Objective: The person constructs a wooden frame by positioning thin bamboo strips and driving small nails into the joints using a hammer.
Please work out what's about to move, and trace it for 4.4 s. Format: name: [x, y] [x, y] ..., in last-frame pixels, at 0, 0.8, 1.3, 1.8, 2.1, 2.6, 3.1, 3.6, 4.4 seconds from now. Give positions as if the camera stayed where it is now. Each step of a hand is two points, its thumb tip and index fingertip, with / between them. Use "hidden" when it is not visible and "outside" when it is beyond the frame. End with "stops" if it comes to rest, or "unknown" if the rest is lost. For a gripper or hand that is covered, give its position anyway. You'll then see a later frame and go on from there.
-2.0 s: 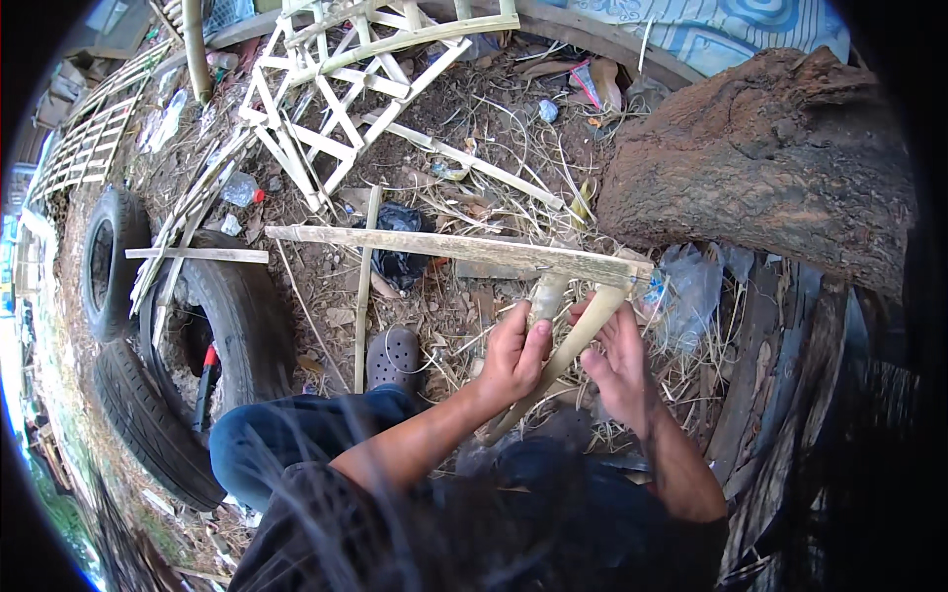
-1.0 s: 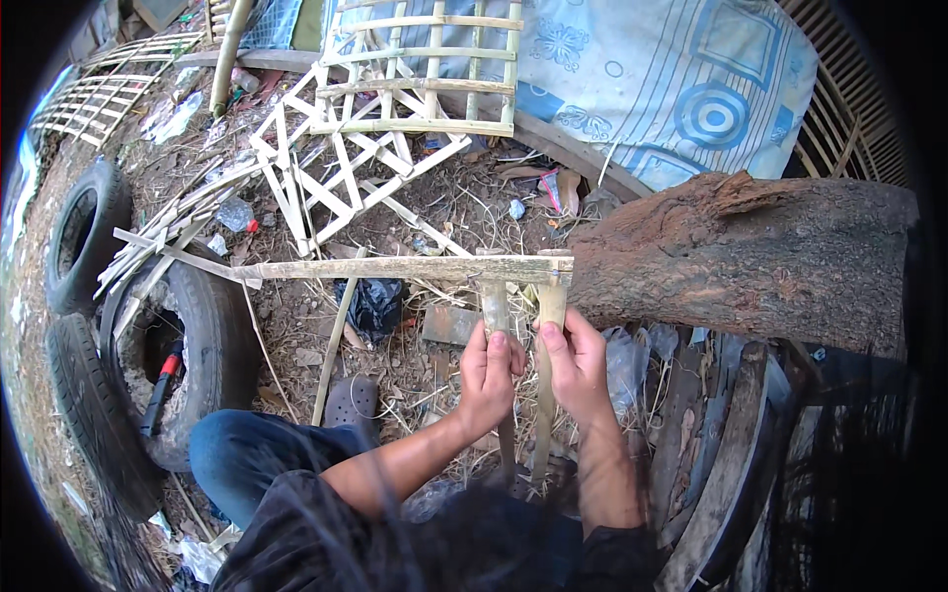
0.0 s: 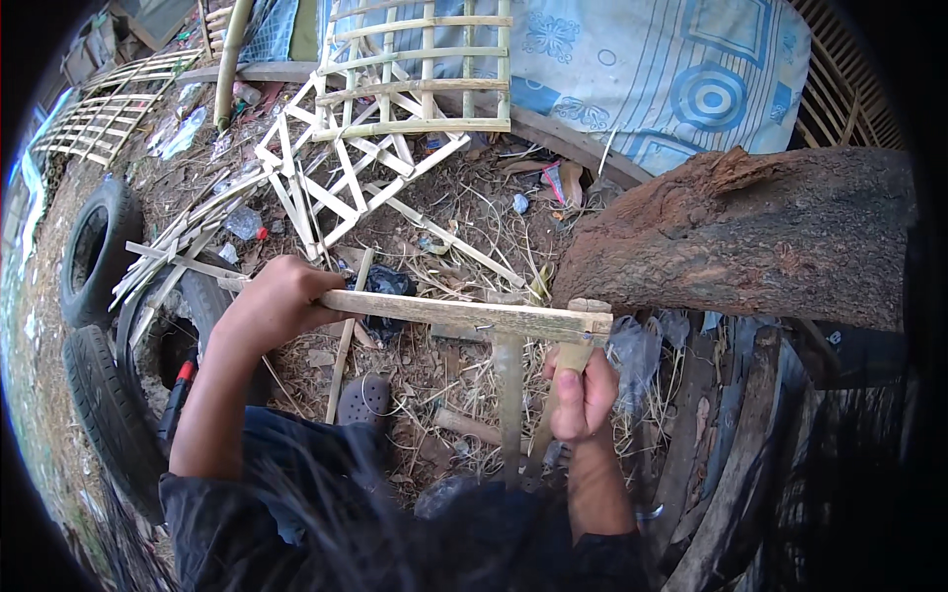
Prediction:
bamboo frame with attached legs: [430, 311] [436, 484] [423, 361] [443, 280] [450, 257] [453, 260] [446, 261] [442, 258] [444, 243]
left hand: [341, 323]/[334, 290] [418, 433]/[372, 415] [396, 387]/[337, 358] [369, 318]/[347, 265] [368, 294]/[377, 229] [366, 266]/[381, 232] [356, 263]/[368, 230] [362, 265]/[372, 233] [357, 278]/[383, 238]
right hand: [562, 370]/[554, 357] [661, 393]/[658, 385] [610, 397]/[608, 389] [634, 366]/[620, 359] [626, 351]/[613, 348] [642, 343]/[626, 343] [629, 341]/[615, 342] [622, 332]/[612, 331] [565, 325]/[550, 288]

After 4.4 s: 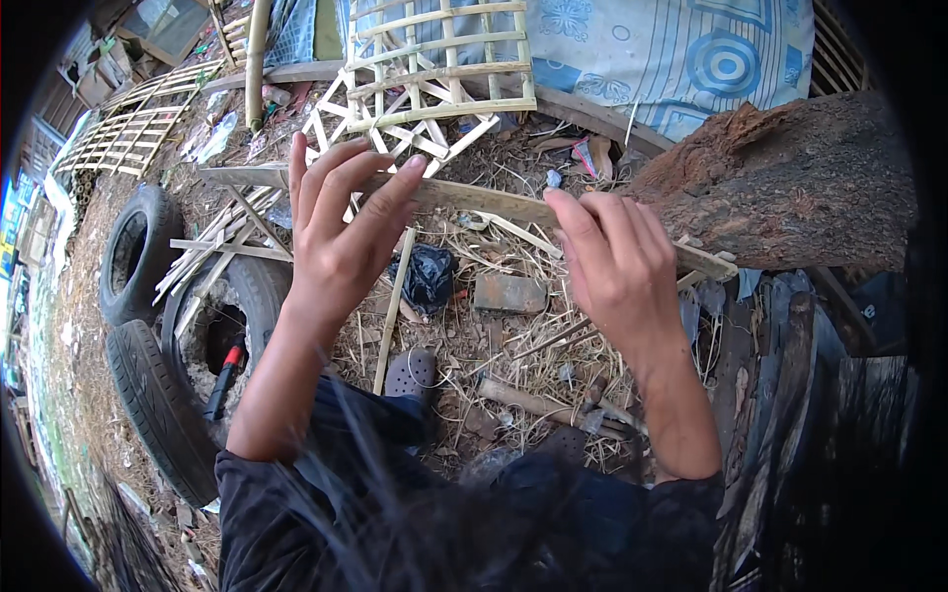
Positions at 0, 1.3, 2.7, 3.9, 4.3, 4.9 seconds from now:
bamboo frame with attached legs: [474, 198] [559, 264] [553, 294] [564, 296] stops
single bamboo strip: [391, 314] [391, 314] [391, 314] [392, 302] [368, 266] [436, 188]
left hand: [403, 203]/[424, 162] [335, 208]/[299, 162] [378, 286]/[383, 246] [382, 371]/[376, 366] [342, 316]/[341, 321] [345, 278]/[340, 265]
right hand: [574, 230]/[555, 193] [589, 253]/[602, 238] [577, 301]/[581, 277] [640, 417]/[642, 415] [649, 421]/[651, 417] [662, 424]/[668, 412]

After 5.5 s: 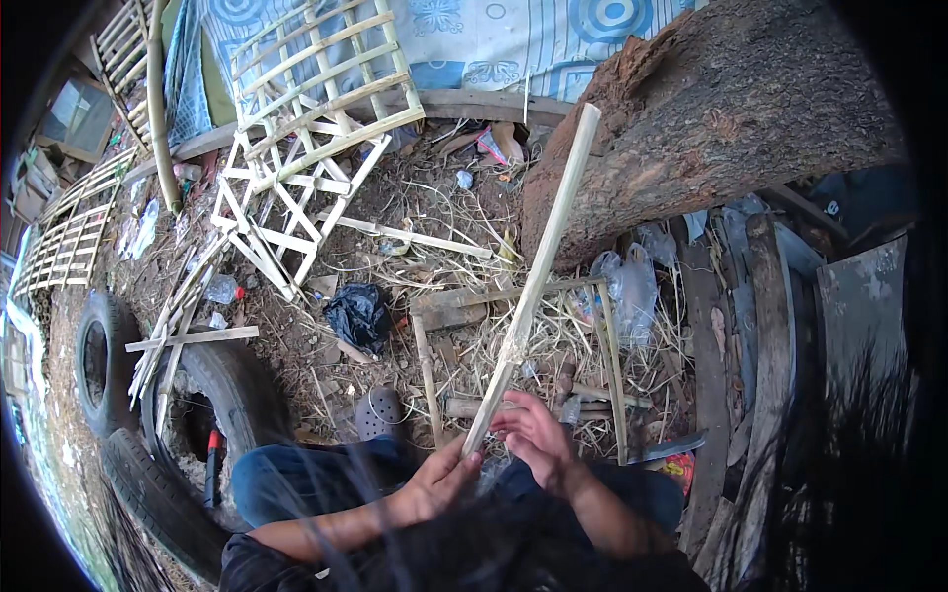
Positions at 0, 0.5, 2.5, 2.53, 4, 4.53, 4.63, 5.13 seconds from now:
single bamboo strip: [535, 281] [492, 299] [417, 342] [418, 343] [380, 288] [459, 280] [461, 278] [514, 327]
hammer with pale handle: [595, 394] [595, 394] [595, 394] [595, 394] [595, 394] [595, 394] [586, 381] [631, 366]
left hand: [478, 453]/[489, 446] [492, 476]/[493, 457] [460, 448]/[447, 427] [462, 446]/[451, 427] [425, 398]/[413, 393] [494, 353]/[488, 360] [505, 349]/[497, 355] [514, 389]/[505, 390]
right hand: [502, 438]/[503, 396] [488, 440]/[490, 435] [456, 425]/[460, 398] [457, 427]/[461, 399] [635, 355]/[636, 339] [629, 385]/[625, 373] [625, 386]/[624, 373] [663, 367]/[669, 354]

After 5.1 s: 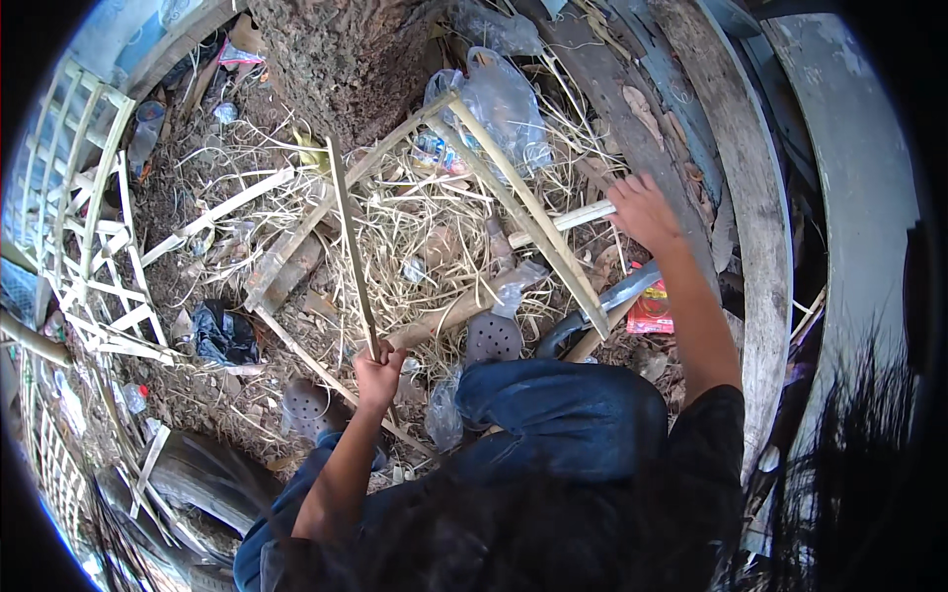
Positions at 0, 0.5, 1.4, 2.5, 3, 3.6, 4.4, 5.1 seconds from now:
single bamboo strip: [355, 266] [432, 281] [443, 276] [352, 320] [292, 320] [335, 319] [326, 358] [331, 361]
hammer with pale handle: [560, 223] [673, 204] [535, 202] [562, 230] [546, 228] [524, 231] [526, 239] [523, 239]
left hand: [401, 350]/[389, 361] [406, 356]/[385, 327] [410, 322]/[392, 305] [324, 402]/[298, 385] [315, 404]/[314, 399] [347, 398]/[346, 399] [374, 424]/[370, 427] [366, 409]/[382, 412]
right hand: [611, 218]/[614, 196] [710, 253]/[730, 248] [545, 254]/[553, 251] [560, 300]/[571, 306] [546, 293]/[557, 296] [533, 290]/[549, 289] [532, 296]/[549, 295] [530, 297]/[545, 295]

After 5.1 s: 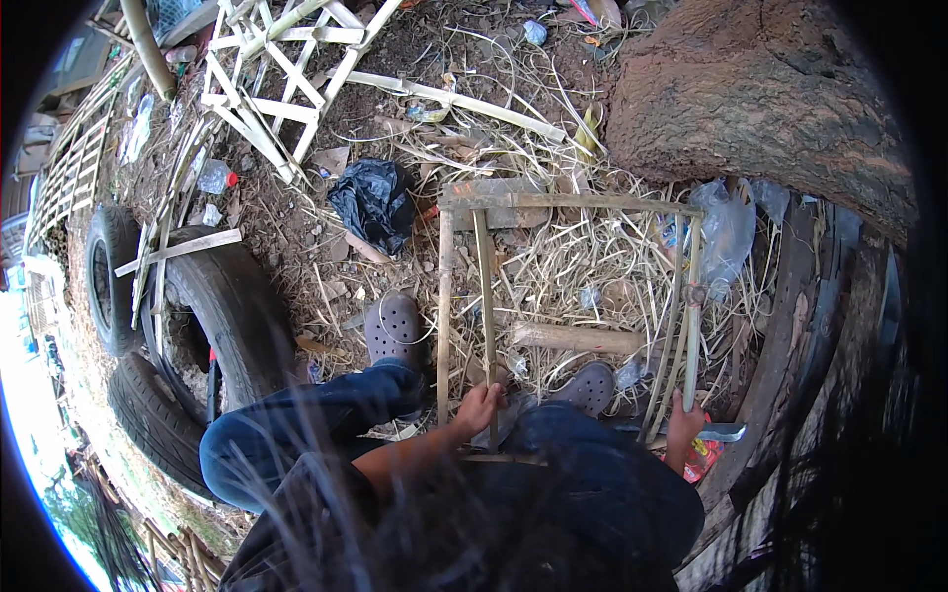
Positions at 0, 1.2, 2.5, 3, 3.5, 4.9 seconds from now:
bamboo frame with attached legs: [573, 200] [568, 200] [563, 207] [563, 207] [534, 199] [540, 215]
hammer with pale handle: [692, 348] [694, 353] [580, 310] [553, 270] stops
left hand: [498, 382]/[500, 392] [445, 216]/[433, 197] [289, 475]/[271, 425] [275, 480]/[255, 424] [255, 454]/[244, 402] [264, 448]/[253, 399]
right hand: [677, 392]/[681, 397] [680, 397]/[685, 404] [620, 346]/[639, 342] [572, 262]/[590, 236] [532, 213]/[532, 196] [502, 224]/[499, 197]

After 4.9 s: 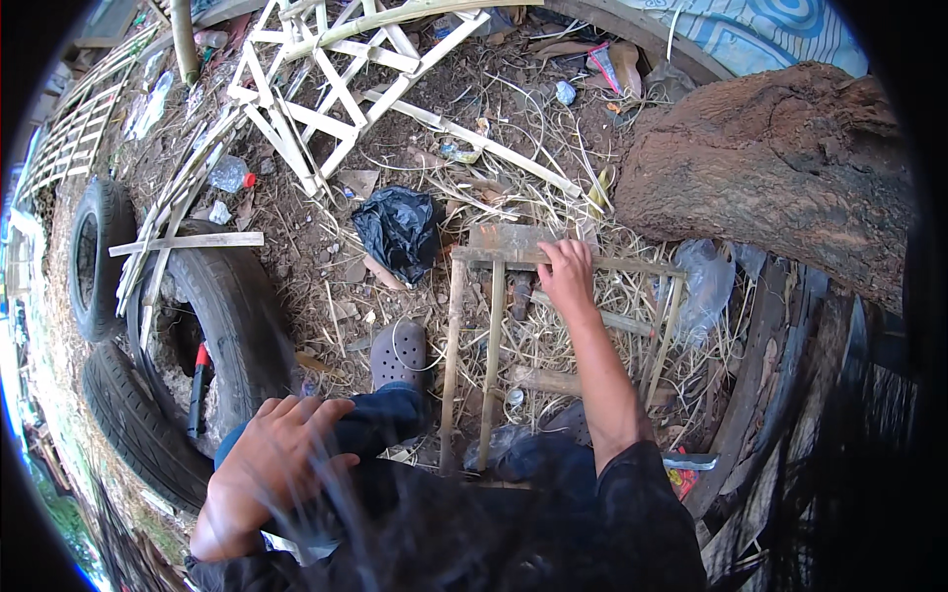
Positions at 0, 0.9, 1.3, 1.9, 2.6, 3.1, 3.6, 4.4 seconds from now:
bamboo frame with attached legs: [570, 260] [585, 271] [582, 284] [590, 370] [609, 452] [612, 450] [637, 282] [613, 269]
left hand: [355, 457]/[344, 406] [375, 455]/[364, 400] [366, 447]/[355, 395] [383, 439]/[373, 395] [516, 478]/[538, 427] [532, 485]/[542, 442] [490, 409]/[514, 334] [461, 407]/[464, 350]
right hand: [544, 265]/[546, 242] [591, 282]/[599, 269] [587, 295]/[605, 283] [616, 371]/[642, 352] [616, 459]/[645, 435] [622, 453]/[651, 434] [636, 289]/[650, 285] [575, 267]/[589, 261]

